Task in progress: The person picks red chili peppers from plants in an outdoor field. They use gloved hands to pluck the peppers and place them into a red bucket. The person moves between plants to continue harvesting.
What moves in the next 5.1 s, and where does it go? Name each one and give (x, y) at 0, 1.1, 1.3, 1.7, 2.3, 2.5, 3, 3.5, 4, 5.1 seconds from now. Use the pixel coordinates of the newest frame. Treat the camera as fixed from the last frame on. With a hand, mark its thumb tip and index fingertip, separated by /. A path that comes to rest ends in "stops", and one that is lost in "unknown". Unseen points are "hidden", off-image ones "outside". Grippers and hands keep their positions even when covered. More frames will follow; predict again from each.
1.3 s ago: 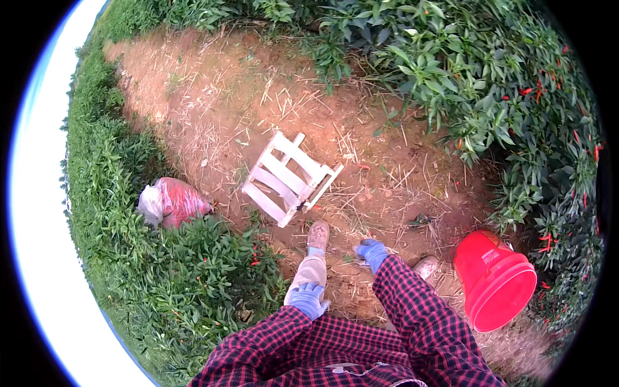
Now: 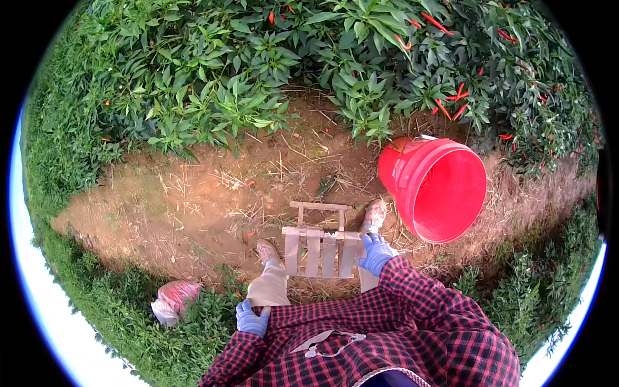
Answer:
small wooden folding stool: (320, 242) (272, 184) (295, 199) (307, 218) (304, 189) (299, 171) hidden hidden hidden hidden
bunch of red chili peppers: hidden hidden hidden hidden hidden hidden hidden hidden (309, 16) (304, 37)
left hand: (268, 310)/(248, 302) (179, 258)/(186, 257) (238, 173)/(240, 173) (272, 152)/(272, 153) (285, 121)/(284, 121) (286, 112)/(279, 106) (301, 96)/(301, 85) (249, 96)/(256, 77) (271, 110)/(274, 90) (280, 38)/(291, 41)
right hand: (359, 262)/(366, 235) (351, 291)/(350, 286) (307, 227)/(310, 220) (314, 238)/(317, 233) (318, 190)/(316, 181) (322, 161)/(321, 152) (307, 111)/(304, 102) (280, 56)/(276, 49) (300, 25)/(305, 24) (288, 27)/(295, 25)

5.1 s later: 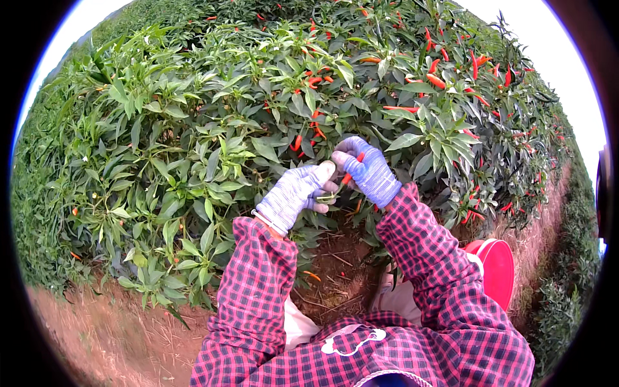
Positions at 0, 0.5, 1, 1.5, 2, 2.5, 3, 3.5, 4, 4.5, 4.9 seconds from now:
bunch of red chili peppers: (353, 169) (365, 170) (371, 165) (374, 161) (384, 181) (384, 195) (385, 204) (400, 194) (392, 205) (365, 208) (370, 220)
left hand: (332, 171)/(334, 175) (335, 197)/(331, 189) (303, 196)/(298, 180) (306, 198)/(301, 186) (330, 213)/(326, 203) (375, 209)/(367, 194) (377, 194)/(377, 189) (365, 179)/(366, 178) (365, 193)/(369, 194) (360, 198)/(364, 198) (354, 197)/(359, 198)
right hand: (336, 156)/(338, 154) (350, 171)/(339, 176) (346, 188)/(351, 182) (363, 162)/(364, 165) (375, 178)/(367, 178) (388, 200)/(391, 193) (381, 209)/(389, 202) (387, 191)/(389, 191) (384, 208)/(386, 211) (358, 216)/(376, 211) (361, 226)/(366, 224)

